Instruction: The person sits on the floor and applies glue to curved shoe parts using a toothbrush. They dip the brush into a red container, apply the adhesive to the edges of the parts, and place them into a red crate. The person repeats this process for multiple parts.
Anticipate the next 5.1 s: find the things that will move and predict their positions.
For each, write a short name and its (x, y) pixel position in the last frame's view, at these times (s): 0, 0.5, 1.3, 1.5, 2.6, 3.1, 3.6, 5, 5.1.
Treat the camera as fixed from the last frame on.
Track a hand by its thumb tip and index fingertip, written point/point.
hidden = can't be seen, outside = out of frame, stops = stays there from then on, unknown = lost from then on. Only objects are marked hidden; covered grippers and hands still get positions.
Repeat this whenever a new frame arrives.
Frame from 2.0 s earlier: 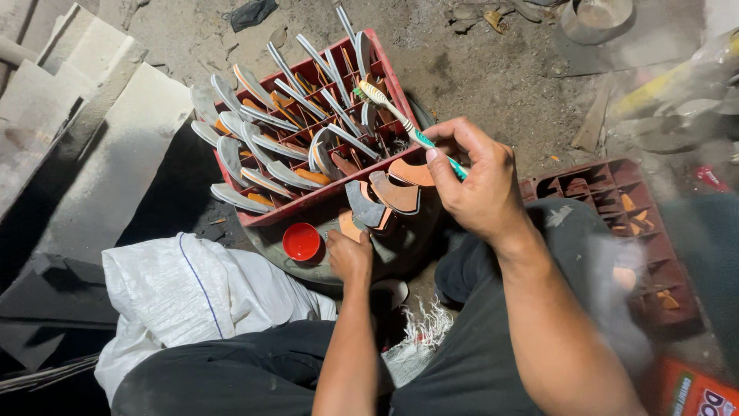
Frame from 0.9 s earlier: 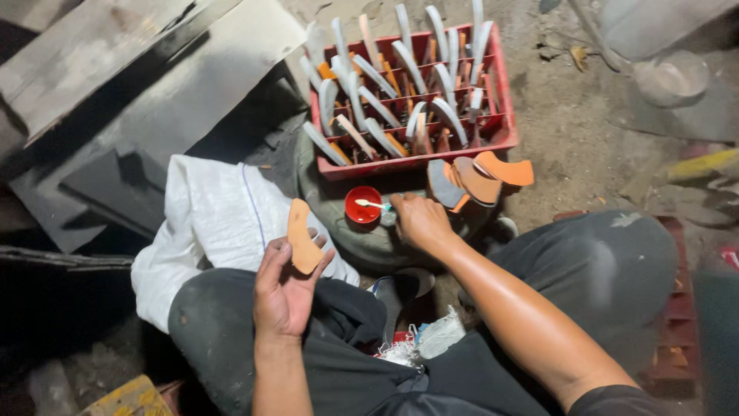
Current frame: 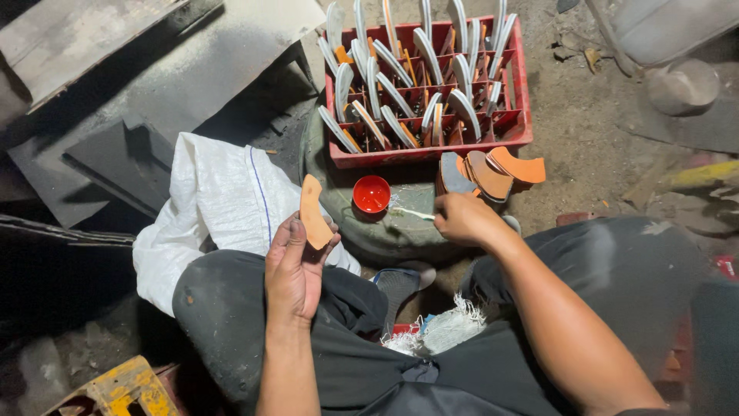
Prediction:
green and white toothbrush: (425, 216) (404, 213) (413, 198) (419, 192) (424, 186) (404, 197) (414, 193) (427, 225) (424, 216)
curved orange shoe part: (313, 213) (357, 213) (354, 210) (355, 208) (355, 209) (362, 221) (392, 224) (349, 209) (352, 212)
left hand: (293, 224)/(308, 213) (329, 220)/(359, 217) (324, 218)/(355, 206) (324, 214)/(357, 206) (326, 216)/(356, 202) (375, 242)/(371, 205) (380, 243)/(379, 207) (348, 232)/(337, 215) (351, 234)/(341, 217)
right hand: (437, 218)/(439, 214) (430, 223)/(424, 210) (432, 212)/(426, 200) (439, 209)/(431, 197) (444, 201)/(437, 189) (404, 230)/(392, 232) (419, 215)/(418, 219) (442, 227)/(437, 211) (445, 223)/(441, 211)

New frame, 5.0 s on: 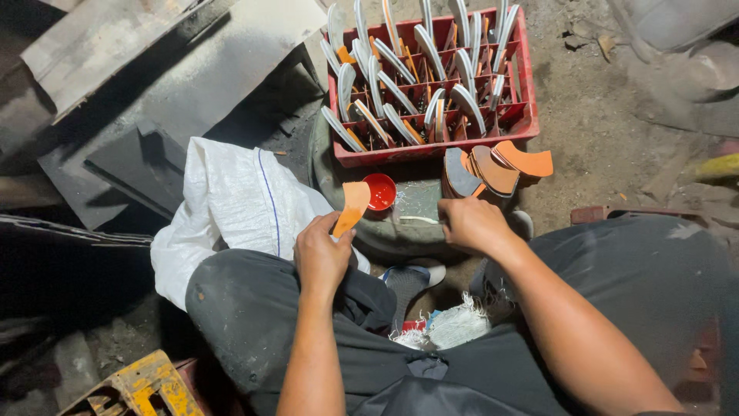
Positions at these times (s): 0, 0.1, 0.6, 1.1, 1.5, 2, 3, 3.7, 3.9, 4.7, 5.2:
green and white toothbrush: (432, 221) (428, 212) (426, 183) (420, 194) (417, 200) (416, 197) (437, 175) (439, 193) (515, 144) (614, 81) (610, 75)
curved orange shoe part: (352, 207) (356, 209) (370, 204) (380, 207) (380, 208) (383, 206) (386, 203) (384, 209) (403, 209) (481, 121) hidden
left hand: (352, 229)/(341, 212) (355, 231)/(345, 214) (366, 229)/(356, 210) (369, 232)/(364, 210) (373, 230)/(367, 210) (376, 232)/(368, 212) (376, 229)/(370, 210) (383, 235)/(371, 214) (391, 235)/(384, 200) (465, 132)/(468, 98) (483, 99)/(486, 80)
right hand: (447, 222)/(442, 207) (449, 218)/(445, 206) (451, 202)/(442, 187) (447, 211)/(438, 195) (443, 214)/(437, 199) (441, 206)/(437, 194) (458, 195)/(453, 180) (463, 206)/(458, 193) (536, 156)/(535, 143) (618, 112)/(623, 101) (617, 107)/(619, 94)

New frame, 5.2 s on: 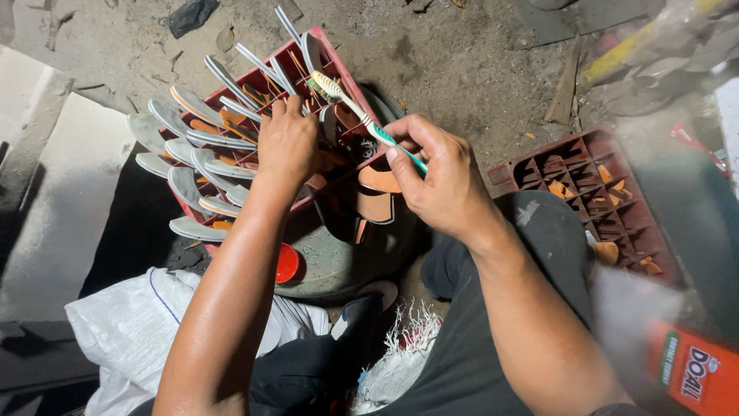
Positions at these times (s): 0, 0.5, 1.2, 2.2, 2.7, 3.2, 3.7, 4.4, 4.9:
green and white toothbrush: (368, 122) (367, 126) (347, 151) (357, 147) (279, 266) (277, 269) (299, 266) (273, 315) (270, 286)
mottled gray and orange shoe part: hidden hidden (332, 212) (322, 229) (213, 354) (184, 355) (191, 348) (222, 350) (225, 357)
left hand: (316, 146)/(308, 126) (313, 176)/(289, 175) (358, 210)/(321, 210) (331, 227)/(313, 225) (194, 364)/(207, 342) (181, 362)/(191, 342) (187, 355)/(195, 335) (201, 355)/(219, 333) (205, 359)/(226, 341)
right hand: (392, 150)/(389, 135) (389, 152)/(385, 136) (374, 172)/(370, 156) (383, 168)/(380, 151) (298, 268)/(294, 256) (294, 278)/(284, 259) (309, 269)/(311, 255) (298, 314)/(290, 303) (305, 289)/(287, 280)

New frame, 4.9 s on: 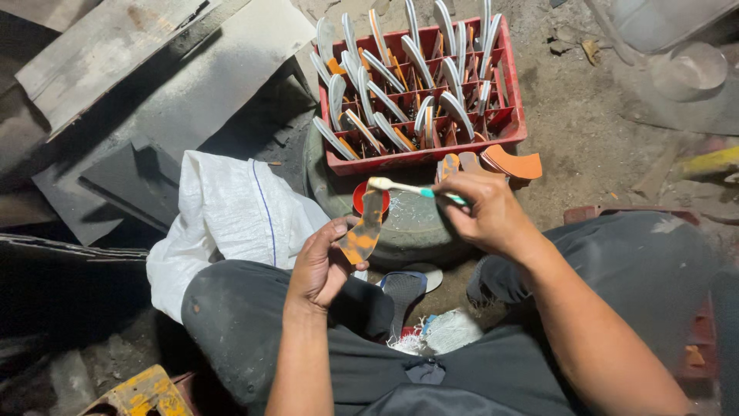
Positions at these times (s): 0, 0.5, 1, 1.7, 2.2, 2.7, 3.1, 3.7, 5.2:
green and white toothbrush: (419, 191) (411, 205) (416, 199) (415, 194) (398, 198) (417, 177) (426, 180) (417, 181) (427, 175)
mottled gray and orange shoe part: (366, 228) (360, 218) (361, 216) (371, 221) (348, 215) (373, 220) (388, 227) (371, 209) (350, 199)
left hand: (338, 226)/(355, 222) (329, 219)/(344, 216) (331, 218)/(346, 216) (342, 222)/(354, 220) (348, 233)/(343, 192) (358, 235)/(360, 206) (367, 237)/(381, 228) (362, 230)/(370, 206) (338, 221)/(346, 201)
right hand: (449, 205)/(438, 191) (443, 217)/(432, 201) (454, 212)/(439, 199) (444, 206)/(435, 192) (404, 225)/(400, 227) (413, 215)/(413, 226) (429, 202)/(419, 200) (432, 198)/(428, 185) (441, 187)/(438, 177)

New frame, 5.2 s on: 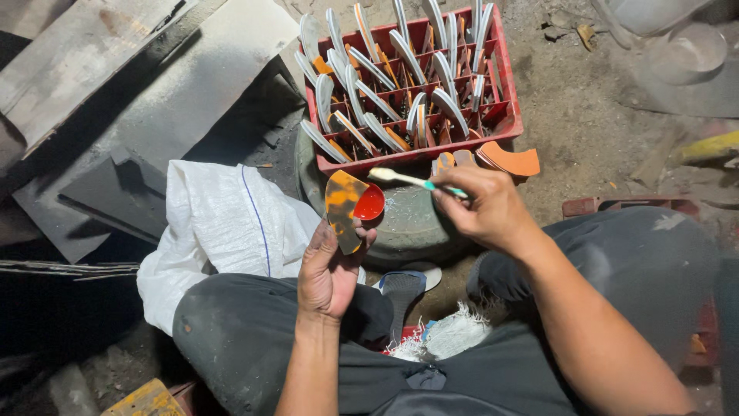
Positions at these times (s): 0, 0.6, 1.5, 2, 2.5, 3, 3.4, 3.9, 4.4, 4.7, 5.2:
green and white toothbrush: (421, 183) (427, 174) (480, 142) (645, 81) (695, 55) (660, 54) (649, 56) (640, 58) (591, 68) (498, 106) (444, 125)
mottled gray and orange shoe part: (343, 209) (354, 208) (362, 222) (389, 131) (534, 86) (507, 119) (504, 132) (508, 123) hidden hidden hidden
left hand: (331, 233)/(338, 211) (339, 231)/(348, 212) (346, 244)/(356, 224) (358, 161)/(377, 141) (517, 97)/(517, 75) (496, 118)/(492, 115) (500, 126)/(490, 130) (504, 128)/(493, 133) (296, 196)/(288, 166) (185, 254)/(187, 240) (230, 247)/(241, 243)
right hand: (436, 195)/(433, 184) (442, 190)/(441, 176) (497, 157)/(498, 147) (648, 111)/(653, 98) (693, 85)/(689, 79) (664, 82)/(659, 76) (653, 87)/(652, 79) (646, 86)/(643, 78) (598, 94)/(593, 87) (516, 124)/(501, 121) (462, 136)/(454, 141)

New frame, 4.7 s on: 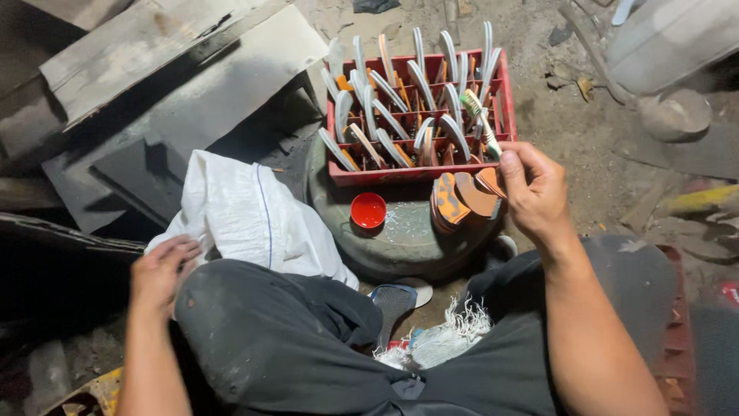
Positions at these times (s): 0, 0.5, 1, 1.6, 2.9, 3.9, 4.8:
green and white toothbrush: (490, 135) (441, 147) (424, 148) (429, 154) (378, 216) (381, 216) (409, 221)
large curved light gray shoe part: hidden hidden hidden (161, 278) (171, 340) (150, 294) (320, 257)
left hand: (189, 238)/(192, 227) (231, 238)/(241, 236) (231, 238)/(240, 243) (144, 278)/(154, 286) (161, 361)/(170, 340) (152, 335)/(176, 288) (314, 281)/(331, 256)
right hand: (503, 153)/(491, 149) (456, 158)/(449, 162) (439, 160)/(433, 169) (437, 171)/(436, 171) (396, 224)/(389, 213) (395, 224)/(389, 211) (432, 234)/(429, 225)

